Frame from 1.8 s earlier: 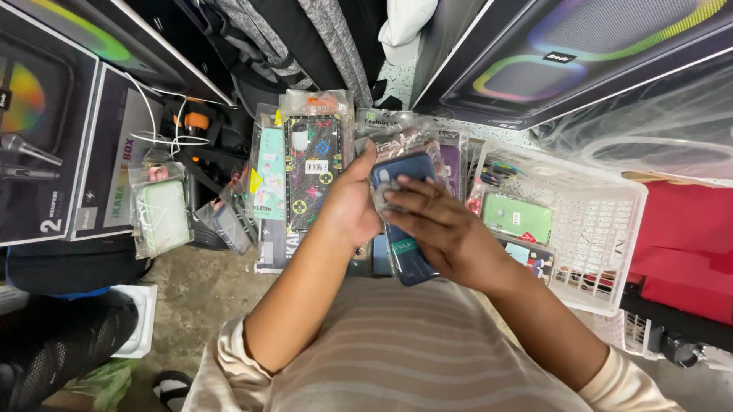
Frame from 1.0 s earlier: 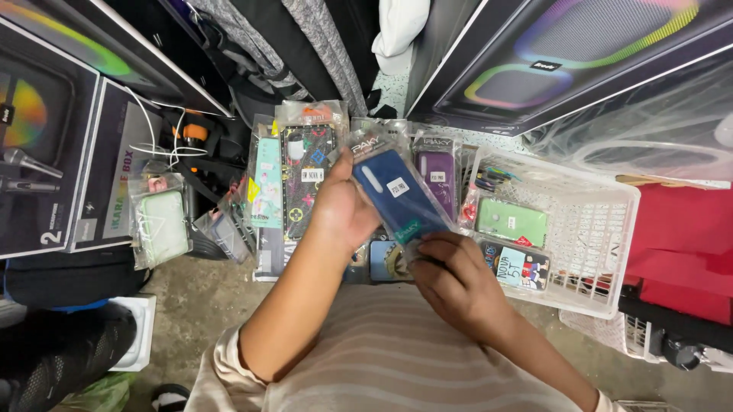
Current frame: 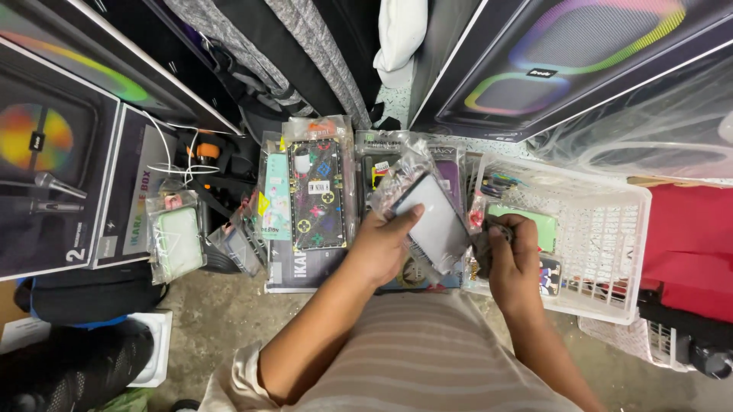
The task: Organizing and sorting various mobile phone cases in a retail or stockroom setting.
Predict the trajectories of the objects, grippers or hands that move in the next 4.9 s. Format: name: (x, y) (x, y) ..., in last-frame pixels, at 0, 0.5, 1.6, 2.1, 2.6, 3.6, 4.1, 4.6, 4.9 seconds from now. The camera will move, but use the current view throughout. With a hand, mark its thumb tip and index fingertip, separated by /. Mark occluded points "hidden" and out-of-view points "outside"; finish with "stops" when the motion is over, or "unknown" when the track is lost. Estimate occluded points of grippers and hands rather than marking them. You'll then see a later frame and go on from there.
navy blue phone case in plastic sleeve: (429, 221) hidden (443, 240) (448, 250) (461, 265) (433, 208) (552, 203) (612, 214) (590, 221)
gray wiping cloth: (487, 247) hidden (455, 187) (453, 193) (396, 219) (402, 283) (512, 272) (594, 264) (574, 261)
left hand: (421, 210)/(417, 180) (432, 243)/(443, 220) (430, 241)/(439, 209) (401, 182)/(438, 193) (384, 168)/(420, 180) (342, 155)/(379, 143) (385, 164)/(423, 163) (490, 219)/(480, 202) (487, 225)/(486, 215)
right hand: (495, 232)/(497, 227) (388, 236)/(376, 216) (458, 179)/(449, 162) (444, 189)/(450, 168) (414, 239)/(390, 206) (421, 301)/(401, 277) (499, 259)/(500, 240) (601, 227)/(597, 221) (571, 232)/(567, 225)

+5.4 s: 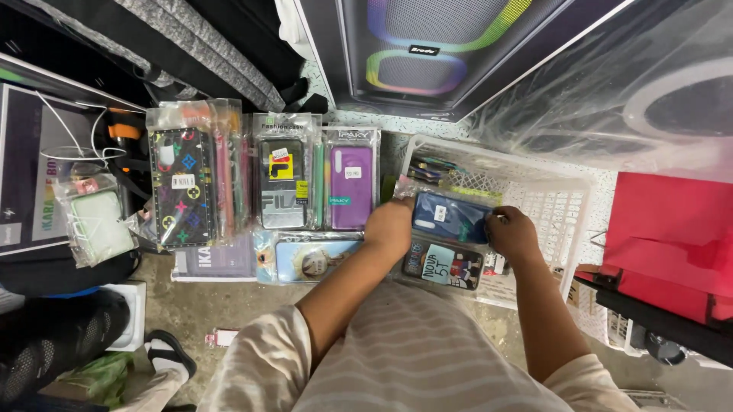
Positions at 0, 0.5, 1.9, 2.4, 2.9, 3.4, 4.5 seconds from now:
navy blue phone case in plastic sleeve: (450, 217) (444, 218) (127, 274) stops
purple phone case in plastic sleeve: (349, 185) (349, 185) (336, 187) (342, 168) (310, 224) (303, 231) (299, 250)
gray wiping cloth: hidden hidden (378, 209) (387, 201) (372, 237) (361, 212) hidden
left hand: (401, 217)/(407, 209) (400, 218)/(399, 200) (317, 177)/(329, 171) (313, 181)/(311, 158) (302, 211)/(316, 185) (316, 217)/(331, 198) (316, 250)/(326, 230)
right hand: (489, 217)/(494, 215) (485, 217)/(494, 210) (360, 196)/(371, 191) (373, 186)/(376, 172) (359, 231)/(353, 211) (364, 188)/(364, 191) (292, 210)/(274, 195)

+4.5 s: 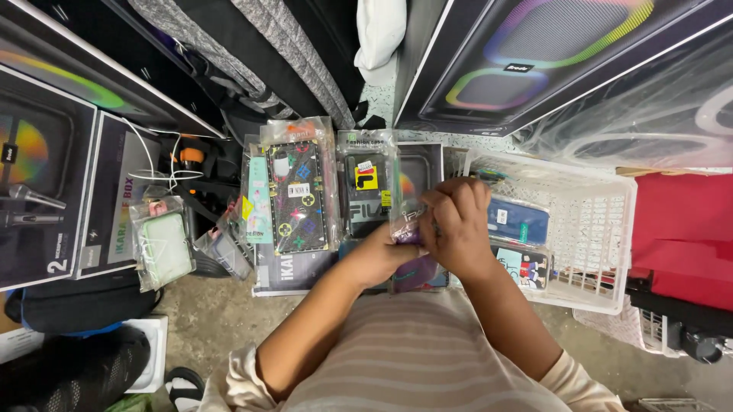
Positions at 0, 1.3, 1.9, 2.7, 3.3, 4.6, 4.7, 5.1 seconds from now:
purple phone case in plastic sleeve: (415, 252) (416, 237) (420, 249) (413, 239) (407, 222) (420, 198) (418, 210) (410, 215)
gray wiping cloth: hidden (469, 189) (397, 180) hidden hidden (473, 270) (477, 276) (474, 248)
left hand: (424, 253)/(433, 234) (394, 179)/(430, 192) (388, 175)/(420, 181) (380, 160)/(436, 179) (369, 152)/(418, 156) (385, 177)/(396, 164) (388, 184)/(401, 165) (403, 202)/(407, 180)
right hand: (428, 212)/(424, 196) (487, 176)/(482, 155) (405, 209)/(388, 178) (414, 261)/(387, 238) (417, 285)/(393, 273) (472, 236)/(469, 233) (475, 241)/(469, 234) (474, 221)/(471, 218)

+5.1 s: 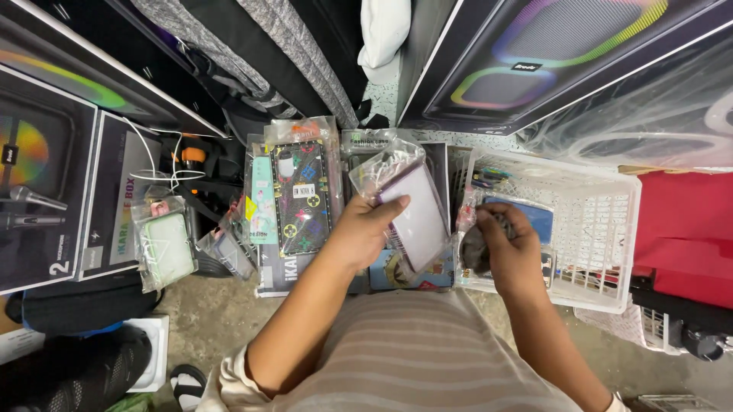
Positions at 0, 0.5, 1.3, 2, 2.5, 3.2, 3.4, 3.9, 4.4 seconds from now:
purple phone case in plastic sleeve: (412, 215) (420, 273) (420, 242) (422, 239) (420, 236) (418, 240) (415, 235) (409, 219) (406, 207)
gray wiping cloth: (476, 247) (402, 230) (444, 205) (482, 183) (463, 192) (387, 169) (380, 204) (389, 247) (399, 288)
left hand: (405, 202)/(409, 179) (429, 239)/(439, 210) (430, 235)/(442, 213) (415, 215)/(433, 209) (392, 174)/(431, 184) (379, 177)/(405, 179) (372, 161)/(410, 171) (367, 158)/(407, 169) (358, 148)/(399, 148)
right hand: (476, 220)/(474, 217) (398, 212)/(391, 190) (440, 197)/(431, 170) (483, 172)/(480, 144) (469, 186)/(474, 162) (400, 205)/(380, 181) (401, 228)/(377, 209) (409, 275)/(379, 259) (415, 292)/(389, 282)

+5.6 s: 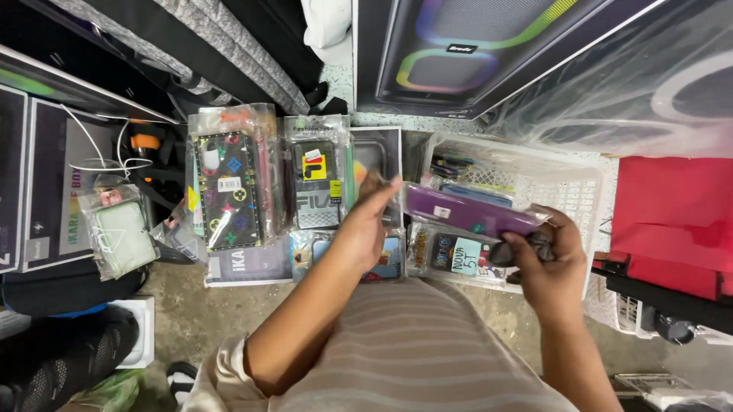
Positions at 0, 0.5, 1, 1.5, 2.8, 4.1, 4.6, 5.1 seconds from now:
purple phone case in plastic sleeve: (472, 213) (515, 242) (513, 249) (520, 250) (311, 321) stops
light blue cartoon phone case in plastic sleeve: (372, 255) (372, 255) (372, 255) (372, 255) (363, 258) (392, 225) (373, 226) (371, 231)
gray wiping cloth: (518, 251) (526, 288) (517, 286) (517, 283) (401, 248) (426, 273) (412, 240) (304, 260)
left hand: (394, 180)/(385, 165) (435, 230)/(427, 201) (443, 242)/(426, 222) (445, 233)/(426, 217) (292, 276)/(298, 262) (319, 280)/(322, 228) (346, 232)/(352, 218) (361, 269)/(375, 234)
right hand: (510, 235)/(527, 217) (520, 260)/(522, 256) (507, 263)/(507, 260) (509, 262)/(515, 259) (391, 241)/(391, 232) (429, 236)/(428, 236) (426, 218)/(425, 219) (287, 244)/(285, 238)

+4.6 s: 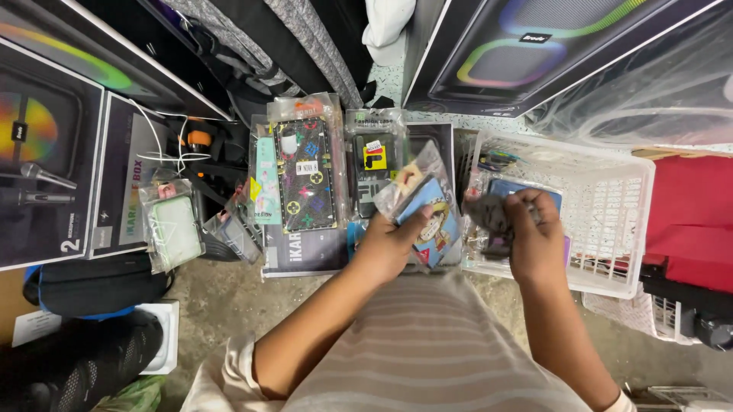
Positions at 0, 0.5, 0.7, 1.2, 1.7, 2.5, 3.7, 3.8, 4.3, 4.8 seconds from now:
light blue cartoon phone case in plastic sleeve: (426, 217) (427, 222) (427, 224) (428, 229) (439, 230) (426, 226) (434, 243) (432, 240) (416, 218) (402, 198)
gray wiping cloth: (493, 222) (425, 227) (427, 229) (462, 222) (482, 196) (502, 180) (400, 193) (401, 201) (406, 229) (403, 253)
left hand: (428, 213)/(430, 201) (449, 248)/(464, 213) (443, 247)/(456, 220) (447, 246)/(460, 220) (449, 245)/(460, 217) (406, 168)/(436, 173) (391, 151)/(432, 164) (393, 150)/(431, 160) (377, 139)/(429, 142) (353, 122)/(406, 113)
right hand: (508, 200)/(507, 201) (405, 212)/(411, 204) (415, 214)/(409, 205) (446, 198)/(446, 194) (479, 178)/(478, 173) (514, 162)/(513, 149) (422, 238)/(407, 232) (425, 244)/(409, 239) (426, 283)/(411, 274) (431, 293)/(421, 290)

